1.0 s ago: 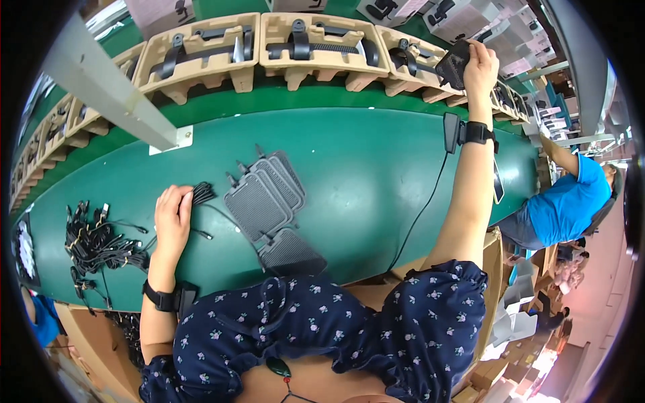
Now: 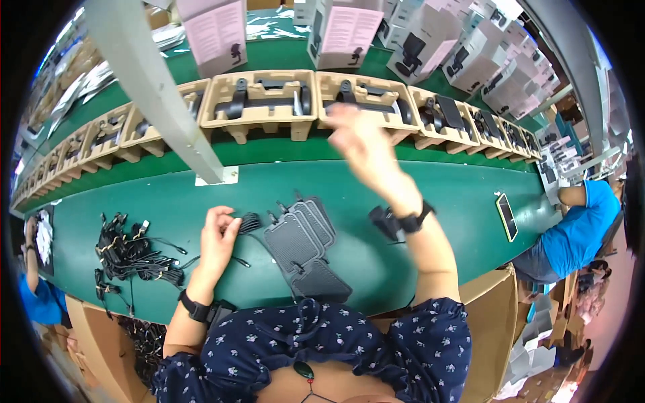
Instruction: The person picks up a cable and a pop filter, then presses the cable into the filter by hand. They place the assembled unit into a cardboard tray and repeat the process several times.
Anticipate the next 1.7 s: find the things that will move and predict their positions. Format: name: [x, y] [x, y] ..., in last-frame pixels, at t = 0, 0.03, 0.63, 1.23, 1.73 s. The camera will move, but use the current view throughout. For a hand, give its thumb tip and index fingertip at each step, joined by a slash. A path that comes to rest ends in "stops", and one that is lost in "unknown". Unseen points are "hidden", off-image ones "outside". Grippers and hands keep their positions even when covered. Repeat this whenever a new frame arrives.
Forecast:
coiled black cable: [248, 223] [251, 223] [222, 183] [244, 220] [446, 107]
left hand: [235, 222]/[229, 212] [239, 222]/[233, 211] [246, 237]/[224, 196] [235, 239]/[232, 217] [204, 243]/[204, 234]
right hand: [342, 142]/[340, 120] [313, 167]/[308, 137] [223, 198]/[218, 175] [259, 228]/[251, 201] [445, 97]/[452, 100]

